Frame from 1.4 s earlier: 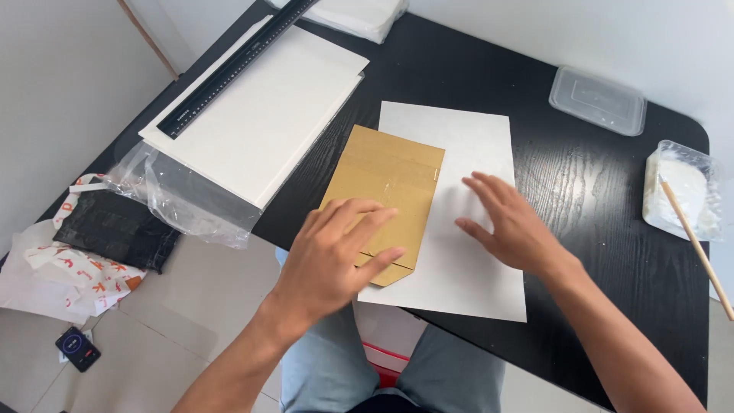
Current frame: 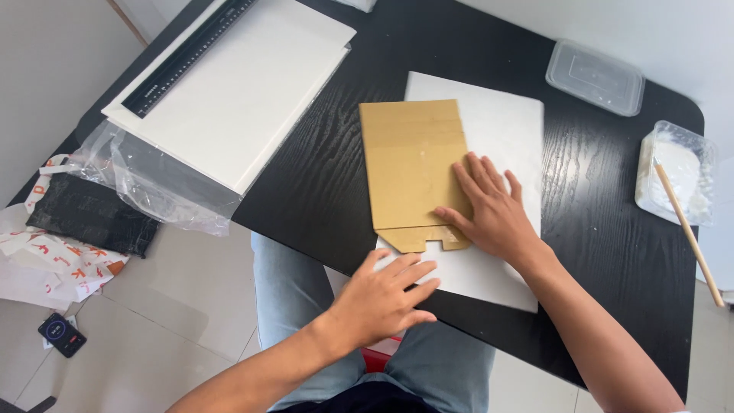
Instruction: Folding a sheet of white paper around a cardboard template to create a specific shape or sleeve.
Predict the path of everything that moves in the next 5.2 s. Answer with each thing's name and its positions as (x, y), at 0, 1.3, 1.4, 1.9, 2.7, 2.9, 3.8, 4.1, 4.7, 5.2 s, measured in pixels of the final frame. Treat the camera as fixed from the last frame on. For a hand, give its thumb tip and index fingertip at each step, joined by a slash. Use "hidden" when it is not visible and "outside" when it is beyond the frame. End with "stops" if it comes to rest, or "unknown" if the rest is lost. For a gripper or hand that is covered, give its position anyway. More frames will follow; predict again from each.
brown cardboard template: (416, 173) (440, 169) (439, 167) (437, 166) (436, 167) (435, 167) (439, 144) (432, 169) (428, 167) (417, 178)
white paper sheet: (473, 189) (471, 217) (469, 216) (469, 216) (469, 216) (469, 216) (469, 216) (441, 214) (420, 200) (415, 204)
left hand: (434, 313)/(433, 279) (250, 173)/(233, 151) (247, 170)/(235, 155) (244, 181)/(232, 161) (228, 174)/(219, 154) (220, 158)/(214, 155) (373, 269)/(381, 239) (355, 244)/(360, 231) (359, 204)/(362, 190) (360, 194)/(363, 168)
right hand: (440, 212)/(457, 164) (428, 250)/(449, 191) (428, 250)/(447, 191) (428, 250)/(446, 189) (428, 248)/(445, 190) (428, 247)/(444, 190) (472, 196)/(457, 185) (476, 227)/(462, 214) (466, 196)/(464, 169) (466, 197)/(465, 170)

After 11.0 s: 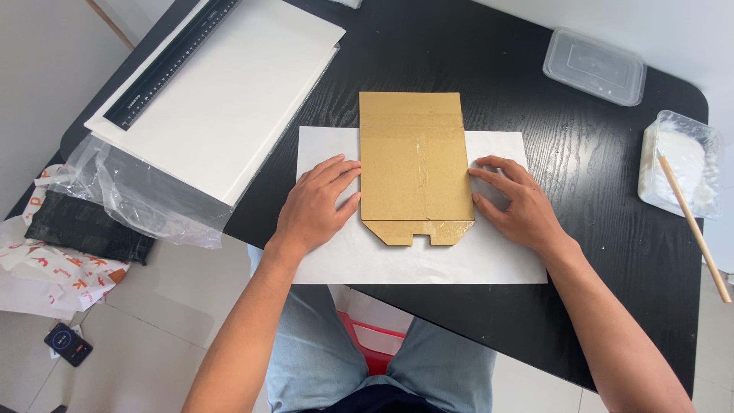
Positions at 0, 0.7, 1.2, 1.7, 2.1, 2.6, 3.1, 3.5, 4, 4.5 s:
left hand: (362, 193)/(360, 172) (361, 193)/(361, 172) (361, 193)/(361, 173) (361, 194)/(361, 172) (360, 195)/(361, 172) (360, 197)/(359, 176) (360, 198)/(359, 176) (361, 197)/(359, 177) (339, 195)/(310, 163) (339, 196)/(320, 162)

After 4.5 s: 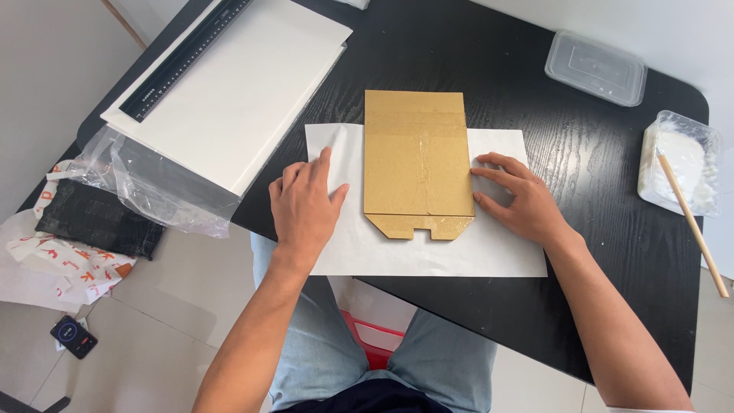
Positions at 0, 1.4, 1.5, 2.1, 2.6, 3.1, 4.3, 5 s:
white paper sheet: (417, 200) (417, 199) (417, 199) (417, 199) (417, 199) (417, 199) (417, 200) (446, 205)
left hand: (344, 188)/(325, 155) (362, 198)/(362, 180) (362, 198)/(362, 180) (363, 197)/(362, 179) (362, 197)/(362, 180) (339, 189)/(320, 158) (330, 197)/(322, 161) (434, 172)/(402, 164)

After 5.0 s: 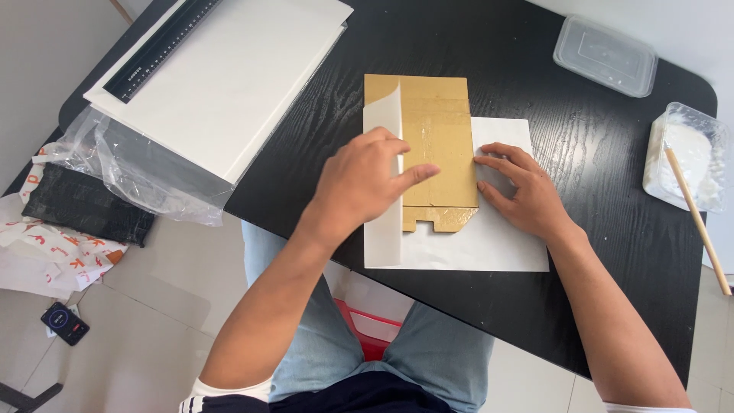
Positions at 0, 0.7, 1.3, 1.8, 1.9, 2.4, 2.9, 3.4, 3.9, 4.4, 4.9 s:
white paper sheet: (450, 197) (454, 192) (454, 193) (453, 191) (453, 192) (455, 190) (423, 188) stops
left hand: (438, 162)/(404, 152) (418, 180)/(421, 158) (412, 173)/(407, 145) (412, 170)/(416, 144) (412, 170)/(416, 144) (400, 135)/(402, 104) (507, 356)/(528, 313) (366, 172)/(367, 155) (364, 179)/(363, 163) stops

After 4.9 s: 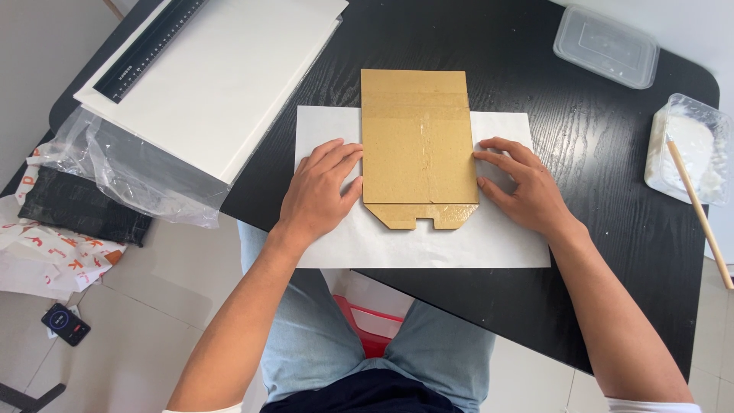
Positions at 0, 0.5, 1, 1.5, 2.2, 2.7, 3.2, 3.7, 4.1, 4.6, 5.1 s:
white paper sheet: (417, 187) (417, 187) (417, 187) (425, 198) (460, 197) (454, 193) (453, 193) (451, 197) (459, 195) (454, 193) (420, 190)
left hand: (363, 178)/(362, 156) (364, 178)/(361, 157) (326, 173)/(301, 149) (325, 171)/(311, 144) (447, 175)/(416, 158) (404, 175)/(413, 164) (402, 181)/(411, 170) stops
right hand: (479, 180)/(473, 154) (478, 180)/(473, 155) (477, 180)/(473, 154) (480, 181)/(475, 155) (481, 181)/(475, 155) (481, 181)/(474, 156) (478, 181)/(472, 156) (478, 181)/(529, 120) (510, 175)/(555, 106) (512, 157)/(515, 162) (424, 177)/(429, 175)

